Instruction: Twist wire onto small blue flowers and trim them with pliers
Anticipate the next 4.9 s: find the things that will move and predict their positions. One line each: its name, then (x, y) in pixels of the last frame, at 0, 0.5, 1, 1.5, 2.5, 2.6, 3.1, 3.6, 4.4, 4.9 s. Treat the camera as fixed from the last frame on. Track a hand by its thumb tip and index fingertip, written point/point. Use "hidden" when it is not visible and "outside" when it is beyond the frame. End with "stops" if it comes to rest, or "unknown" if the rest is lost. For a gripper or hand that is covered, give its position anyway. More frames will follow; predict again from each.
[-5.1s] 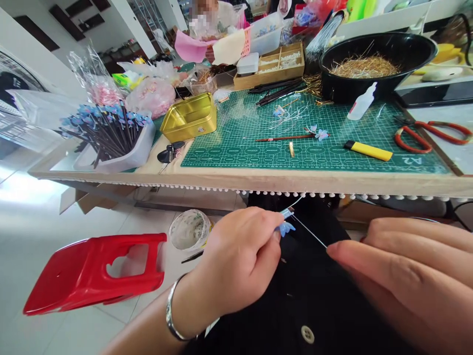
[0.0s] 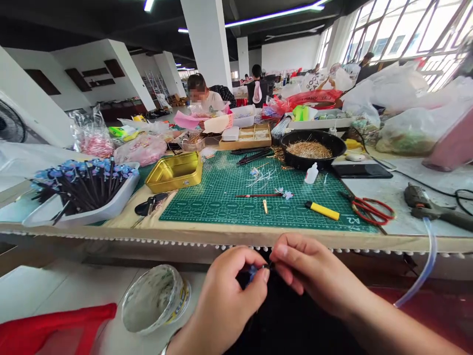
dark hair stick with blue flowers: (253, 272) (253, 285) (249, 284) (253, 295) (247, 279) (246, 277) (245, 279) (244, 271) (257, 283) (231, 256)
left hand: (260, 269)/(267, 273) (262, 277)/(268, 278) (258, 278)/(264, 278) (262, 285)/(269, 286) (254, 273)/(258, 273) (253, 272)/(257, 272) (252, 274)/(255, 272) (244, 246)/(245, 248) (259, 259)/(258, 263) (232, 232)/(232, 240)
right hand: (273, 249)/(276, 267) (271, 268)/(276, 276) (271, 268)/(277, 279) (274, 272)/(277, 281) (274, 259)/(277, 268) (274, 267)/(281, 277) (265, 292)/(281, 301) (279, 253)/(279, 263) (276, 287)/(270, 292) (310, 252)/(316, 255)

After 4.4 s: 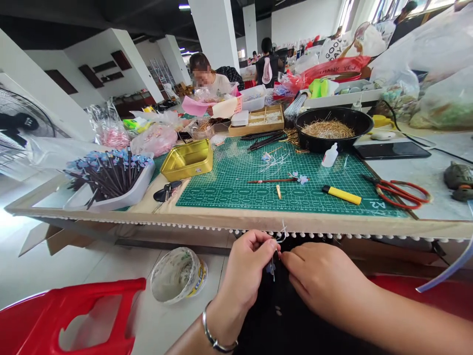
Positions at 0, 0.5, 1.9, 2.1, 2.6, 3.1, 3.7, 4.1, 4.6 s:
dark hair stick with blue flowers: (272, 263) (245, 238) (298, 227) (298, 231) (287, 223) (300, 230) (307, 241) (310, 244) (281, 236)
red-handled scissors: (395, 192) (395, 192) (395, 192) (395, 192) (390, 191) (376, 272) (364, 286) (368, 290) (388, 190)
left hand: (274, 241)/(273, 245) (246, 215)/(246, 222) (294, 228)/(295, 233) (299, 236)/(302, 244) (288, 230)/(285, 239) (302, 238)/(297, 246) (313, 256)/(311, 263) (314, 266)/(317, 273) (282, 257)/(284, 264)
right hand: (291, 268)/(285, 272) (327, 236)/(334, 239) (305, 220)/(306, 229) (305, 226)/(305, 235) (397, 181)/(397, 186) (404, 298)/(347, 275) (383, 300)/(341, 309) (389, 306)/(341, 313) (367, 195)/(383, 187)

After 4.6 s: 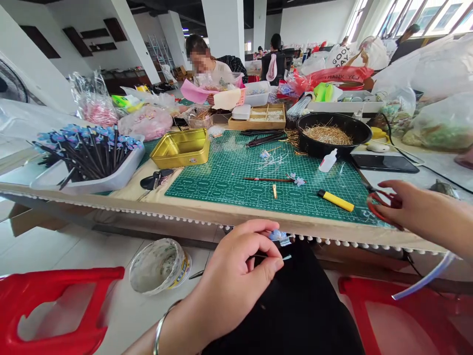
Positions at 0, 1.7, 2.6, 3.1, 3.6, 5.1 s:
dark hair stick with blue flowers: (278, 238) (255, 245) (243, 232) (247, 241) (247, 244) (239, 219)
red-handled scissors: (382, 200) hidden (389, 192) stops
yellow lighter: (336, 200) (336, 200) (286, 249) (284, 255) (282, 260) (329, 203)
left hand: (278, 259)/(279, 267) (201, 240)/(208, 244) (233, 256)/(238, 258) (235, 266)/(237, 262) (231, 268)/(233, 262) (226, 243)/(235, 257)
right hand: (361, 204)/(377, 197) (267, 249)/(269, 247) (278, 228)/(265, 252) (275, 232)/(279, 261) (272, 237)/(277, 265) (326, 155)/(333, 162)

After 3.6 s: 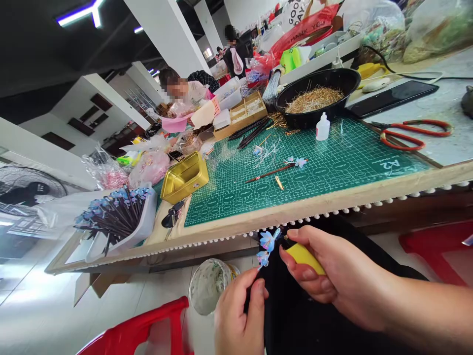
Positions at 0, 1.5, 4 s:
dark hair stick with blue flowers: (266, 249) (248, 229) (268, 244)
yellow lighter: (303, 256) (339, 172) (339, 172)
small white glue bottle: (322, 128) (322, 128) (326, 222)
left hand: (257, 280)/(259, 272) (241, 258)/(256, 269) (265, 290)/(280, 298)
right hand: (284, 236)/(296, 266) (313, 125)/(327, 127) (322, 241)/(308, 216)

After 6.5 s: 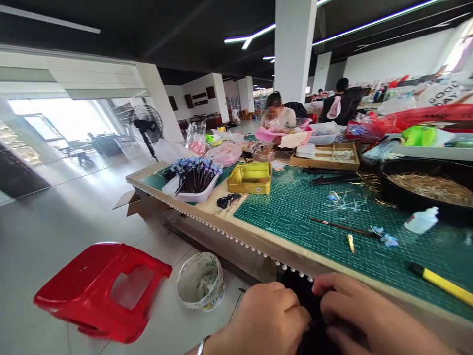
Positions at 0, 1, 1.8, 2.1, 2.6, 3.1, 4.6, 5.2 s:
dark hair stick with blue flowers: (311, 256) (284, 205) (283, 211) stops
long light blue thread: hidden hidden (411, 301) (412, 324) (398, 322) (392, 331) (398, 334) (407, 342)
thin wire sprig with pale tip: hidden outside (446, 336) outside (412, 328) (406, 324) (408, 312) (408, 325)
left hand: (307, 329)/(301, 329) (273, 218)/(269, 212) (395, 289)/(408, 297) (413, 299)/(413, 312) (407, 311)/(402, 325) (397, 309)/(388, 323) (378, 318)/(387, 326) (382, 346)/(387, 353)
right hand: (340, 321)/(331, 330) (455, 239)/(464, 238) (423, 325)/outside (421, 342)/outside (399, 327)/outside (417, 335)/(411, 344) outside (411, 325)/(415, 342)

